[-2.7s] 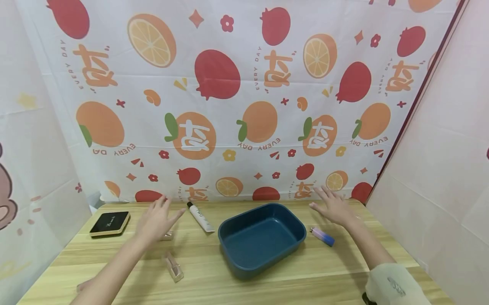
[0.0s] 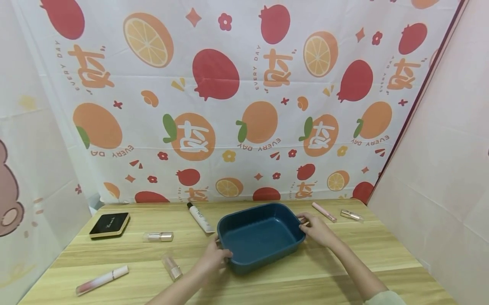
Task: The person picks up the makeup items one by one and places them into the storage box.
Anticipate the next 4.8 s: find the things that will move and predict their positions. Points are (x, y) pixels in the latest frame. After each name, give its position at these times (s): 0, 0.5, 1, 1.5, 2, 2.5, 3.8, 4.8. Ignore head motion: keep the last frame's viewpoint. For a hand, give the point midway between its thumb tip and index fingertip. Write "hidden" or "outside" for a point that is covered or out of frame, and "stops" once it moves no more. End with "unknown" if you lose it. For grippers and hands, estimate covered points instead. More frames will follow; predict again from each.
right hand: (285, 222) (285, 230) (286, 232) (287, 233) (285, 234) (284, 233) (286, 237) (285, 232)

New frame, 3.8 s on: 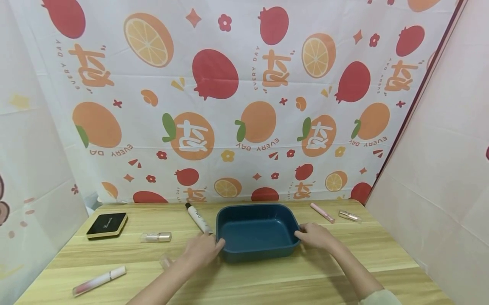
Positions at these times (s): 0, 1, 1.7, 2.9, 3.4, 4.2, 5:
dark teal storage box: (258, 232) (259, 230) (259, 228) (261, 226) (262, 225) stops
left hand: (204, 247) (206, 245) (206, 243) (207, 242) (212, 239) (214, 237) (208, 216)

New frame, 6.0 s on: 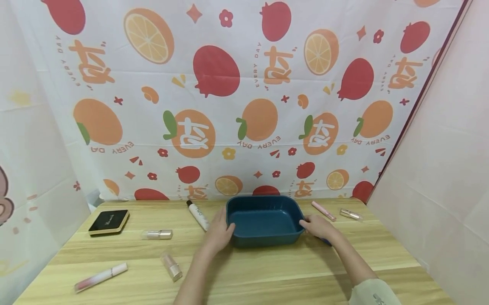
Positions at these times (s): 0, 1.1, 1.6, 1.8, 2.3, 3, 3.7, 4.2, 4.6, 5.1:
pink and blue gradient lipstick: (325, 240) (325, 240) (325, 240) (325, 240) (325, 240) (322, 236) (322, 235) (322, 233) (321, 230) (323, 229)
right hand: (289, 226) (300, 219) (301, 215) (302, 224) (307, 235) (309, 237) (308, 236) (308, 235) (304, 225) (310, 231)

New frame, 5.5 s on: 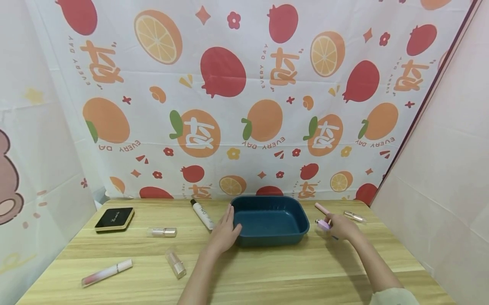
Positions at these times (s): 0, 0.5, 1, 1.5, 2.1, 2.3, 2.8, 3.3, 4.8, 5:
pink and blue gradient lipstick: (327, 228) (327, 225) (325, 223) (323, 220) (320, 219) (320, 219) (317, 217) (315, 217) (300, 217) (297, 218)
right hand: (314, 230) (314, 227) (312, 225) (310, 223) (307, 223) (307, 222) (304, 220) (301, 220) (287, 219) (284, 220)

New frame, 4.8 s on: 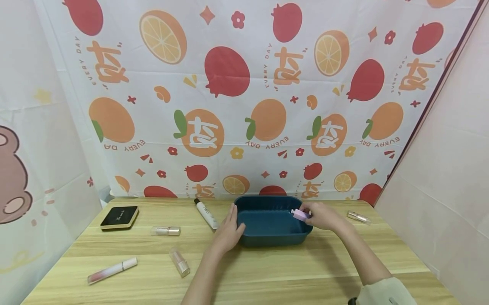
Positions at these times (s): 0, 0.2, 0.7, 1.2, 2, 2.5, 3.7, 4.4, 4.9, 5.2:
pink and blue gradient lipstick: (303, 217) (300, 217) (296, 217) (294, 220) (292, 222) (290, 224) (290, 228) stops
right hand: (290, 219) (287, 220) (284, 219) (282, 221) (279, 224) (277, 224) (277, 229) (277, 228) (276, 226) (276, 223)

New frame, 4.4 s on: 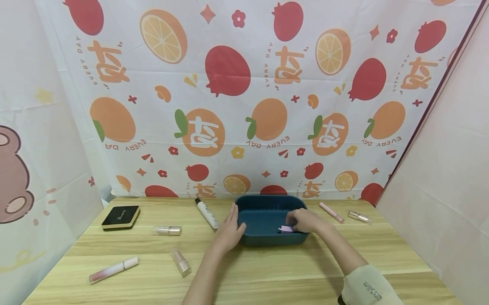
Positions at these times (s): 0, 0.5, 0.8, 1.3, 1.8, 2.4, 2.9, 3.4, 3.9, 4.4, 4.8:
right hand: (278, 227) (277, 226) (277, 223) (283, 216) (291, 210) (301, 207) (308, 209) (312, 209) (319, 208) (323, 212) (325, 214)

